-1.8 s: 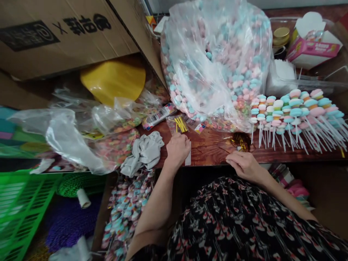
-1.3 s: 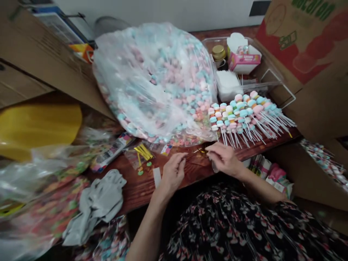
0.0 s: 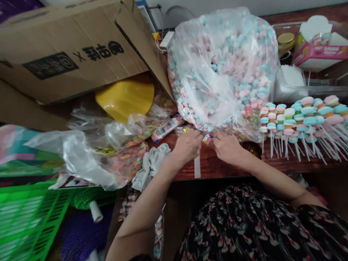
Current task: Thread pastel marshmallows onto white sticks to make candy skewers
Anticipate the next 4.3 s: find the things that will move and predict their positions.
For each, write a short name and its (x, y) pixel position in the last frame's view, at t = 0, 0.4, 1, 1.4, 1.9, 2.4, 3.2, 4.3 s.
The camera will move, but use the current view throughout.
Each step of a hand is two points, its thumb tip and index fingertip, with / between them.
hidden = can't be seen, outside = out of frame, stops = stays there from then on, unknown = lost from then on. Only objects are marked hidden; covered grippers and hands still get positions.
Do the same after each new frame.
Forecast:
pastel marshmallow skewer: (272, 118) (272, 118) (272, 118) (272, 118) (272, 118) (272, 118) (269, 148) (243, 159)
small clear printed candy wrapper: (207, 138) (216, 145) (232, 156) (199, 150) (207, 147) (225, 153) (224, 157) (229, 160)
left hand: (197, 141)/(200, 139) (207, 136)/(207, 139) (230, 159)/(234, 157) (198, 154)/(200, 153) (206, 149)/(205, 148) (218, 156)/(221, 155) (218, 155)/(218, 158) (231, 165)/(232, 154)
right hand: (215, 144)/(214, 143) (248, 159)/(244, 157) (230, 157)/(230, 160) (223, 156)/(219, 154) (233, 156)/(230, 154) (284, 143)/(275, 139) (305, 157)/(297, 156) (268, 160)/(263, 163)

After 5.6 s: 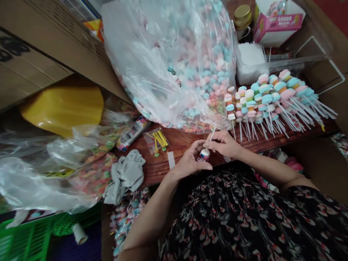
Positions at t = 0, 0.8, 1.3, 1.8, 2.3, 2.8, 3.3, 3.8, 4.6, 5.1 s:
pastel marshmallow skewer: (206, 152) (201, 152) (204, 152) (199, 159) (195, 161) (195, 157) (187, 175) (184, 170) (181, 163) (176, 167)
small clear printed candy wrapper: (204, 155) (200, 156) (203, 157) (198, 161) (195, 162) (195, 156) (187, 175) (185, 169) (181, 162) (176, 167)
left hand: (214, 169)/(210, 148) (212, 160)/(205, 156) (212, 162)/(204, 156) (211, 161)/(202, 160) (197, 156)/(200, 155) (190, 151)/(196, 145) (194, 162)/(193, 166) (197, 165)/(198, 165) (183, 162)/(186, 162) (179, 157)/(180, 155)
right hand: (203, 146)/(207, 150) (198, 141)/(204, 147) (201, 138)/(211, 145) (198, 156)/(202, 160) (195, 143)/(197, 147) (196, 151)/(195, 155) (196, 158)/(188, 157) (202, 161)/(204, 162) (204, 140)/(204, 141) (202, 141)/(199, 142)

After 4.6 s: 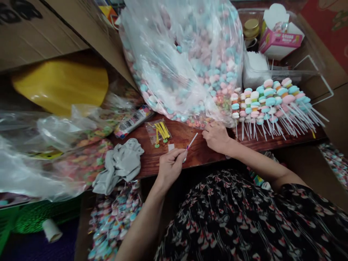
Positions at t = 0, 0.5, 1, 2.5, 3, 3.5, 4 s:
pastel marshmallow skewer: (184, 154) (179, 157) (192, 147) (190, 178) (187, 182) (179, 196) (178, 208)
small clear printed candy wrapper: (184, 153) (179, 157) (192, 147) (191, 177) (188, 182) (180, 195) (179, 208)
left hand: (186, 153)/(189, 154) (183, 147)/(184, 146) (193, 144)/(197, 144) (199, 174)/(200, 172) (194, 178)/(196, 176) (187, 192)/(191, 190) (174, 226)/(184, 204)
right hand: (208, 134)/(207, 136) (207, 134)/(204, 135) (196, 142)/(189, 143) (203, 173)/(198, 173) (198, 173)/(195, 180) (191, 186)/(191, 191) (185, 203)/(189, 204)

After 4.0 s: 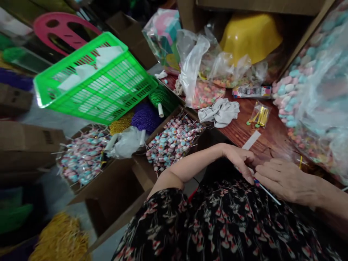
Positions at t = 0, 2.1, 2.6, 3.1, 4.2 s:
empty cardboard box: (117, 196) (118, 202) (131, 219) (148, 240) hidden
left hand: (250, 187)/(258, 181) (148, 208)/(143, 207) unknown
right hand: (265, 183)/(258, 184) (223, 157)/(224, 157) (229, 161)/(229, 162) (227, 158)/(226, 159) (233, 154)/(233, 152)

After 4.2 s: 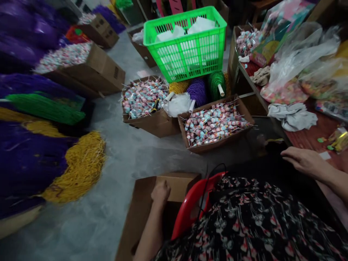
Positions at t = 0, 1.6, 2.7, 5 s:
cardboard box full of wrapped skewers: (214, 124) (210, 125) (205, 139) (151, 148)

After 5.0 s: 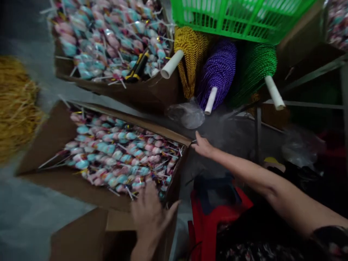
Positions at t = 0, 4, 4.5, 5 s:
cardboard box full of wrapped skewers: (117, 154) (94, 135) stops
empty cardboard box: (111, 239) outside (265, 170) (234, 145)
right hand: (189, 152)/(190, 139) (299, 225)/(323, 197) (260, 188)/(260, 180) (240, 167)/(236, 164)

